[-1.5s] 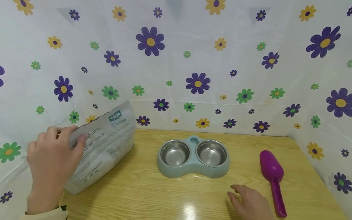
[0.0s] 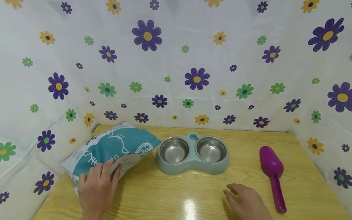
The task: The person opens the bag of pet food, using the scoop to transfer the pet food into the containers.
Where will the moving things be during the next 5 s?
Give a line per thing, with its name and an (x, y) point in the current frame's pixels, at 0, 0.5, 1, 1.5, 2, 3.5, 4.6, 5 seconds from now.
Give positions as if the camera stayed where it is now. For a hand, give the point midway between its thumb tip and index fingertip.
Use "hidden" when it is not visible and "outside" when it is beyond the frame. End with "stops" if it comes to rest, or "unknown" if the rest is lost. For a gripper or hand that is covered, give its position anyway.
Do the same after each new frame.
left hand: (115, 160) (124, 171) (126, 178) (126, 185) (130, 174) (137, 179) stops
right hand: (216, 185) (187, 177) (160, 165) (151, 161) (153, 161) (152, 157) (146, 161) (145, 160)

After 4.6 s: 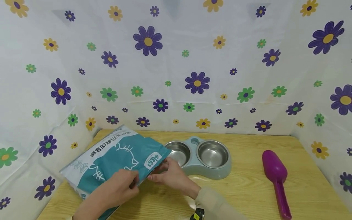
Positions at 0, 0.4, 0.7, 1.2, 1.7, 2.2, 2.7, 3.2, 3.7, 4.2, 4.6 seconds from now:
left hand: (134, 183) (135, 183) (135, 184) (137, 181) (137, 182) (138, 182) (136, 180) (129, 179) (125, 181) (120, 175) (122, 178)
right hand: (147, 165) (146, 164) (145, 166) (147, 164) (146, 164) (147, 163) (152, 162) (153, 164) (156, 167) (156, 169) (155, 165)

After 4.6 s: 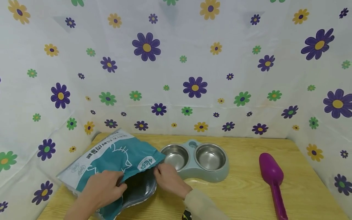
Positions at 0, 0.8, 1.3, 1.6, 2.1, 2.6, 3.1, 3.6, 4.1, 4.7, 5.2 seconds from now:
magenta plastic scoop: (273, 178) (273, 178) (273, 178) (273, 178) (273, 178) (273, 178) (273, 178) (272, 176) (274, 171) (274, 163) (236, 169)
left hand: (120, 181) (101, 169) (104, 172) (107, 173) (108, 172) stops
right hand: (153, 168) (150, 169) (155, 172) (173, 171) (222, 167) (258, 184) (263, 191) (267, 193) (272, 184) (265, 177) (236, 183)

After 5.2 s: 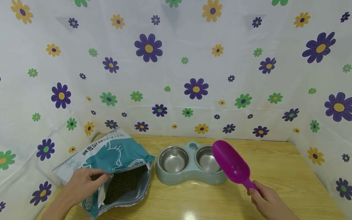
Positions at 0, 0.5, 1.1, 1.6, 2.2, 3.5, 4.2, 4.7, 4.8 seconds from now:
magenta plastic scoop: (237, 171) (185, 190) (155, 192) (152, 190) (142, 188) (139, 191) (145, 192) (169, 186) (175, 182)
left hand: (110, 172) (112, 167) (113, 168) (114, 169) (113, 170) (111, 166) (108, 163) stops
right hand: (237, 186) (192, 199) (166, 199) (159, 193) (150, 189) (154, 196) (161, 199) (184, 193) (189, 190)

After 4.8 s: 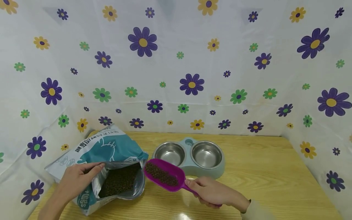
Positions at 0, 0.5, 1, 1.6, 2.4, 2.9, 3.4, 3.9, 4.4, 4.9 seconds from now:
magenta plastic scoop: (171, 178) (189, 164) (189, 157) (187, 155) (186, 154) (184, 153) (183, 152) (179, 158) (155, 184) (151, 186)
right hand: (185, 186) (198, 169) (197, 162) (192, 159) (188, 160) (187, 162) (188, 160) (191, 166) (171, 185) (158, 187)

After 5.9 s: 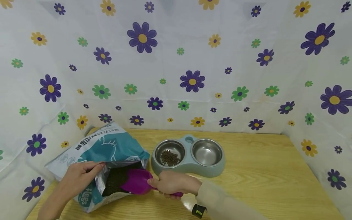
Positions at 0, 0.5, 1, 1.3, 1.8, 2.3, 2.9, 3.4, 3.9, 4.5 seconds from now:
magenta plastic scoop: (142, 183) (142, 183) (147, 185) (159, 184) (185, 167) (192, 157) (187, 150) (186, 150) stops
right hand: (152, 184) (157, 187) (164, 191) (175, 189) (198, 174) (204, 162) (195, 151) (190, 154) (189, 156) (187, 159)

